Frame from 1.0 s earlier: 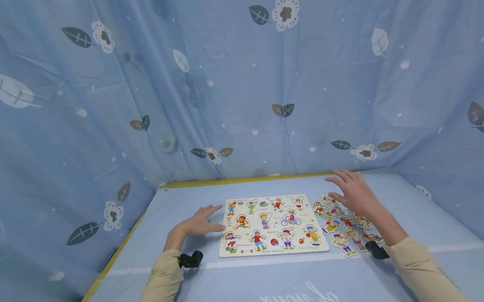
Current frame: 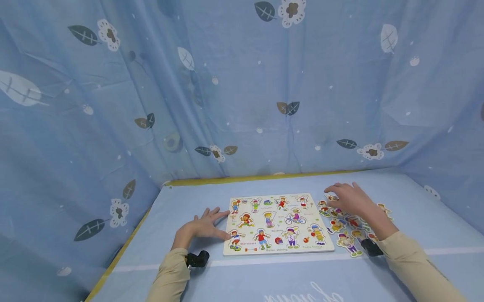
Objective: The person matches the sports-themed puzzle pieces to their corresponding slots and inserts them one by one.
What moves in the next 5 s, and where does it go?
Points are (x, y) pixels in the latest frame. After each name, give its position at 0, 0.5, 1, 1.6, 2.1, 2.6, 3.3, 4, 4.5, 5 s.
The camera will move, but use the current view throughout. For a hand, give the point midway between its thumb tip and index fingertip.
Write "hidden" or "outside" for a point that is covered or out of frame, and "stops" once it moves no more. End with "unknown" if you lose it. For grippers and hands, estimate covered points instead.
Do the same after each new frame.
skateboarding child puzzle piece: (325, 208) (325, 208) (325, 209) (325, 209) (321, 207) (297, 210) (256, 227) (238, 240) stops
right hand: (324, 200) (321, 210) (321, 209) (321, 209) (316, 205) (292, 209) (250, 226) (234, 238) (230, 241) (232, 243)

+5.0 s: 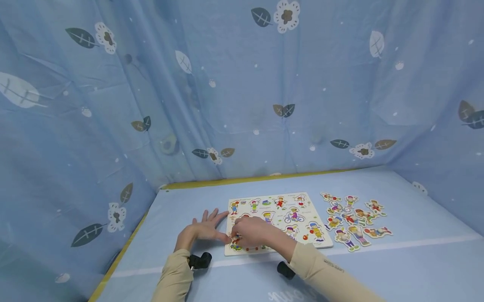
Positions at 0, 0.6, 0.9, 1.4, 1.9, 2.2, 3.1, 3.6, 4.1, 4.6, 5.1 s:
right hand: (233, 243) (244, 229) (263, 209) (289, 177) (327, 163) (356, 162) (381, 185) (382, 196) (376, 203) stops

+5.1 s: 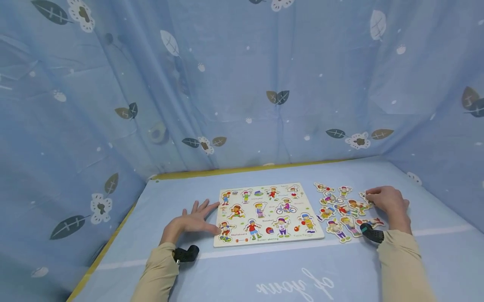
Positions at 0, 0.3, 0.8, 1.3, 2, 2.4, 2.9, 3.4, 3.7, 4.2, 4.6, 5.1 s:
red-shirted soccer player puzzle piece: (367, 199) (367, 198) (369, 198) (372, 195) (356, 178) (339, 177) (307, 181) (280, 194) (274, 195) stops
right hand: (368, 196) (368, 195) (370, 196) (373, 191) (357, 175) (337, 174) (304, 179) (277, 190) (273, 192) (268, 192) (269, 193) (270, 189)

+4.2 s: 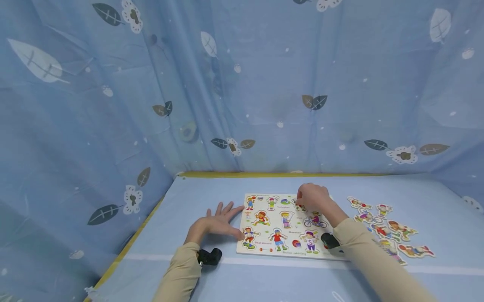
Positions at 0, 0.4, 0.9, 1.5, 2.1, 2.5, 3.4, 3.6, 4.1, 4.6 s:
right hand: (295, 201) (297, 201) (298, 198) (299, 203) (295, 202) (296, 207) (337, 179) (347, 176) (360, 174) (370, 184)

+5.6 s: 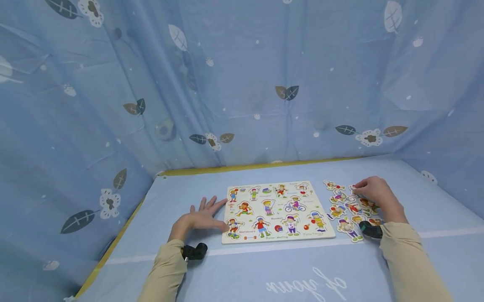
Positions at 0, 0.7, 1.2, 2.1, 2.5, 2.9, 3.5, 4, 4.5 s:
green-shirted racket player puzzle piece: (355, 190) (355, 192) (355, 190) (354, 180) (347, 181) (334, 184) (321, 183) (291, 186) (270, 190)
right hand: (354, 192) (354, 192) (355, 191) (353, 181) (345, 181) (334, 184) (318, 186) (288, 187) (268, 192)

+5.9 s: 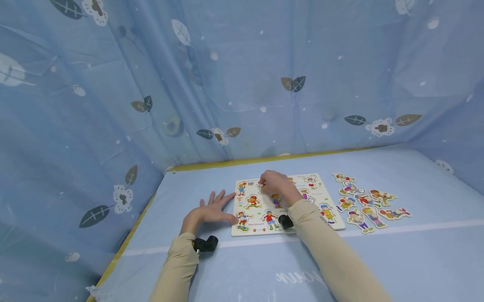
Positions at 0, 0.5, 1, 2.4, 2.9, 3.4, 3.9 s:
right hand: (259, 188) (258, 188) (258, 188) (258, 185) (260, 185) (277, 186) (296, 176)

